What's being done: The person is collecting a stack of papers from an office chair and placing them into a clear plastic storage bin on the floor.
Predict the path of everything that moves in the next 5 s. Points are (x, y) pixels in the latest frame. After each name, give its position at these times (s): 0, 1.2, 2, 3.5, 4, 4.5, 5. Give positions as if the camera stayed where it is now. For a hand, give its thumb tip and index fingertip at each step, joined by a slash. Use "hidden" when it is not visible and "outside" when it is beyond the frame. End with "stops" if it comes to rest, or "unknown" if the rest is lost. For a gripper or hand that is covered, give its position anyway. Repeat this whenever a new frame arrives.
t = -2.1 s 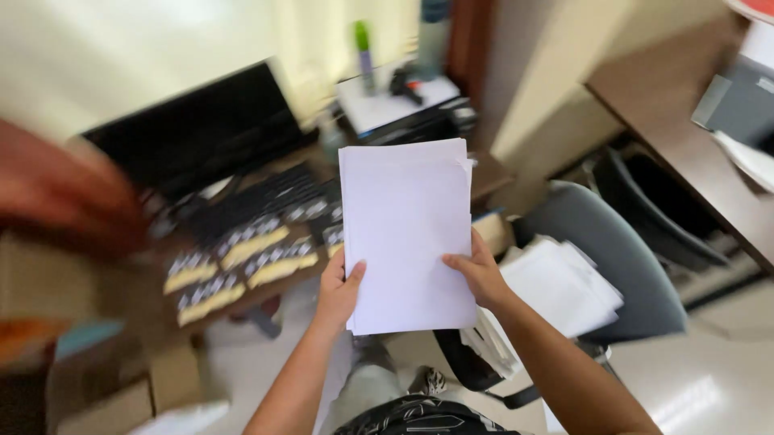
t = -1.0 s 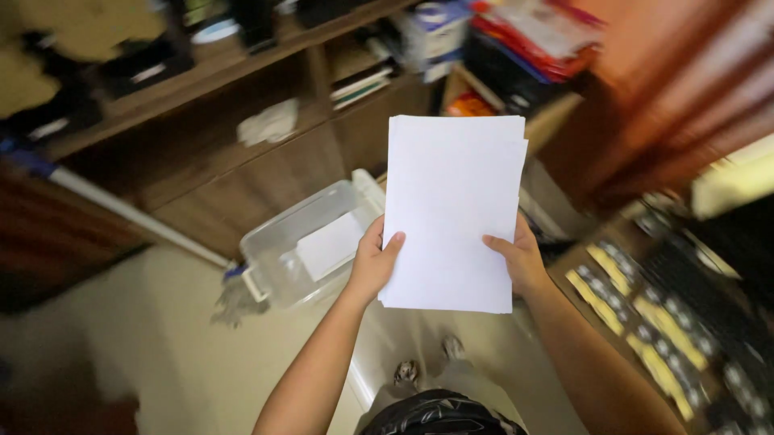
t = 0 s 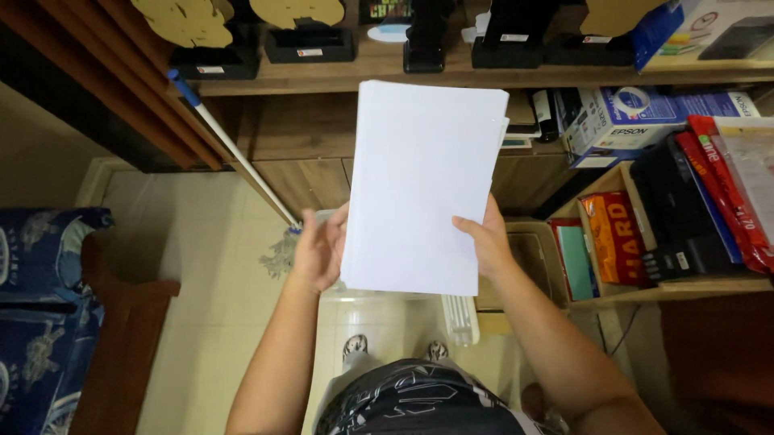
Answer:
stack of white papers: (422, 188) (424, 142) (403, 209) (394, 237) (392, 244) (393, 254) (391, 255)
left hand: (308, 204)/(362, 196) (372, 206)/(371, 188) (360, 205)/(356, 187) (370, 234)/(364, 224) (366, 244)/(368, 237) (370, 256)/(364, 246) (374, 256)/(363, 242)
right hand: (458, 218)/(467, 184) (442, 178)/(472, 153) (483, 203)/(446, 198) (419, 232)/(418, 230) (413, 236)/(417, 237) (412, 244)/(412, 249) (396, 277)/(389, 253)

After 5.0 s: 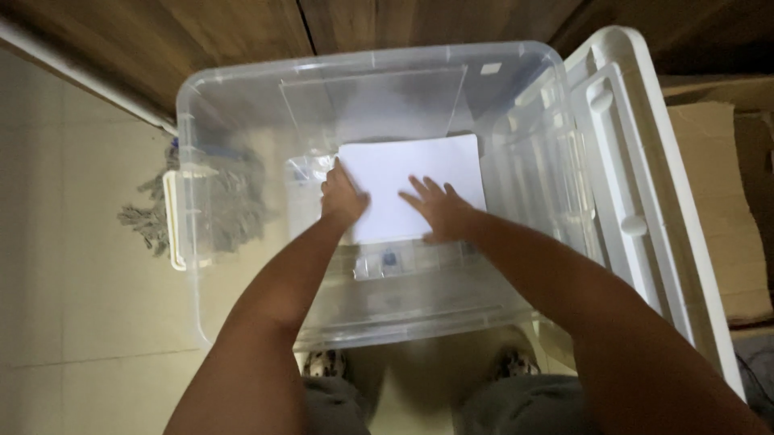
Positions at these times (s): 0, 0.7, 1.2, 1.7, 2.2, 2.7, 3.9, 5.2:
left hand: (368, 195)/(340, 162) (372, 248)/(386, 191) (356, 181)/(351, 190) (363, 244)/(337, 219) (355, 247)/(345, 211) (356, 179)/(338, 155) (345, 162)/(320, 174) (351, 192)/(339, 194)
right hand: (426, 241)/(406, 186) (456, 239)/(418, 189) (455, 242)/(420, 183) (446, 238)/(424, 180) (448, 239)/(420, 178) (454, 231)/(421, 178) (451, 235)/(424, 175) (444, 239)/(426, 178)

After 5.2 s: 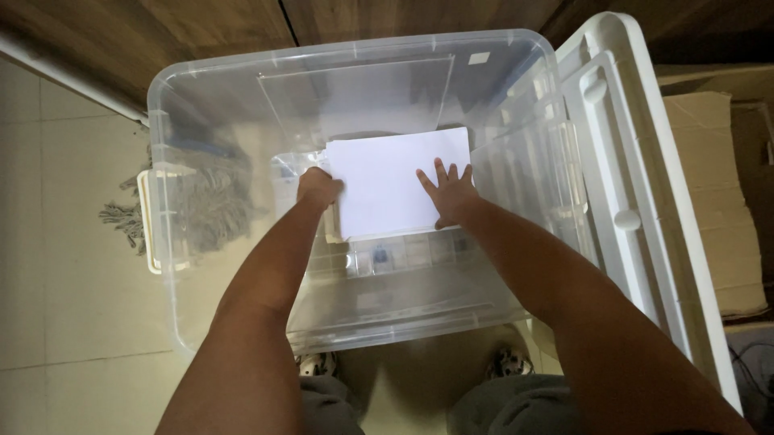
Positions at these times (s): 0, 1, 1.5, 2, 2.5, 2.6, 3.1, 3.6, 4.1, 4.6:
stack of white papers: (399, 182) (430, 184) (430, 184) (430, 184) (430, 184) (430, 184) (430, 184) (430, 184) hidden hidden
left hand: (341, 185)/(329, 187) (392, 109)/(387, 107) unknown
right hand: (438, 232)/(419, 170) (411, 137)/(407, 106) outside unknown

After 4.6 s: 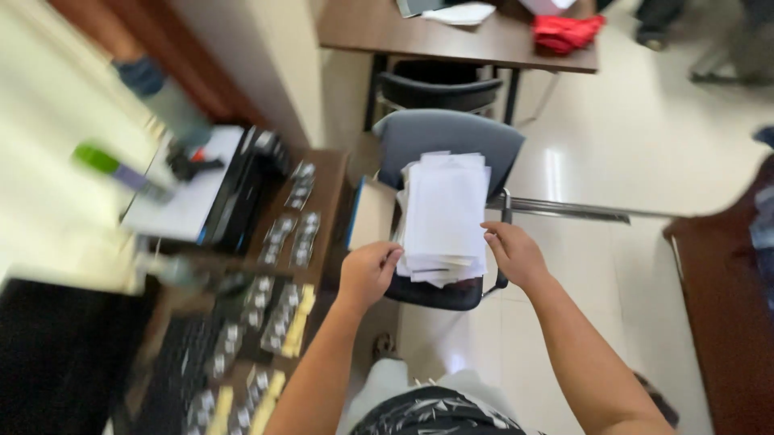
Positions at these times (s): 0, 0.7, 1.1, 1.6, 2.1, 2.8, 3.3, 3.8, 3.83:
bundle of white papers: (445, 215) (445, 215) (445, 215) (454, 208) (449, 212) (459, 167) (472, 146) stops
left hand: (401, 251)/(399, 249) (453, 192)/(450, 194) (446, 192)/(442, 196) (442, 199)/(439, 203) (432, 212)/(431, 218) (435, 140)/(433, 127) (443, 121)/(441, 104) stops
right hand: (488, 235)/(485, 225) (480, 216)/(489, 210) (473, 217)/(486, 223) (485, 213)/(492, 218) (479, 211)/(484, 204) (501, 136)/(495, 128) (531, 98)/(511, 95) (516, 109)/(512, 93) (514, 110)/(510, 95)

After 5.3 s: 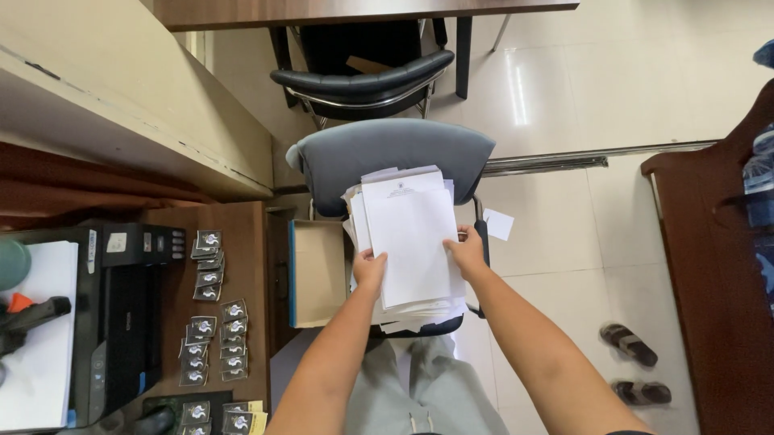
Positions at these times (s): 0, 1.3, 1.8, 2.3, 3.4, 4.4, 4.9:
bundle of white papers: (411, 244) (396, 239) (406, 231) (406, 235) (410, 242) (418, 236) (413, 236)
single white paper sheet: hidden (447, 230) (510, 200) (411, 238) hidden hidden hidden
left hand: (383, 254)/(372, 249) (423, 246)/(423, 238) (430, 248)/(427, 241) (378, 262)/(372, 247) (380, 256)/(364, 244) (396, 249)/(393, 236) (396, 250)/(395, 241)
right hand: (444, 241)/(453, 229) (460, 232)/(464, 215) (534, 221)/(550, 208) (437, 238)/(446, 221) (437, 250)/(438, 235) (449, 241)/(451, 235) (448, 239)/(448, 233)

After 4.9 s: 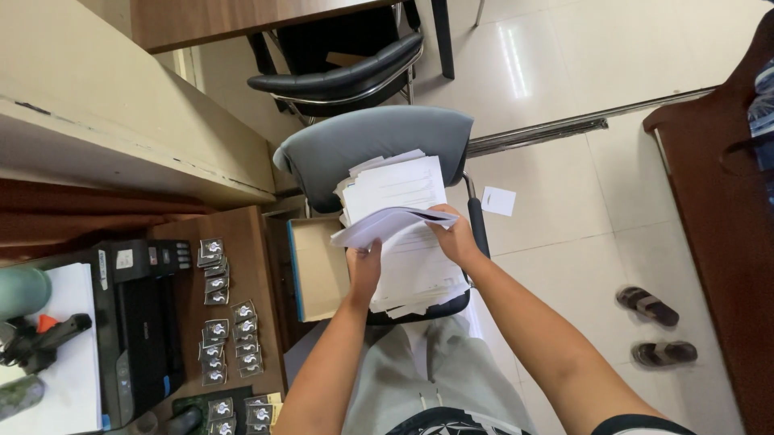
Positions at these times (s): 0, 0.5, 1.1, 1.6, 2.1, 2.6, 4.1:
bundle of white papers: (393, 224) (389, 224) (405, 232) (388, 231) (345, 241) (358, 238) (409, 259)
left hand: (379, 240)/(378, 231) (378, 239)/(377, 230) (379, 255)/(369, 224) (364, 260)/(351, 231) (329, 277)/(320, 240) (335, 275)/(324, 240) (362, 272)/(370, 254)
right hand: (428, 222)/(426, 216) (429, 224)/(426, 216) (432, 236)/(431, 214) (453, 236)/(460, 229) (407, 237)/(410, 229) (396, 234)/(401, 222) (442, 246)/(436, 223)

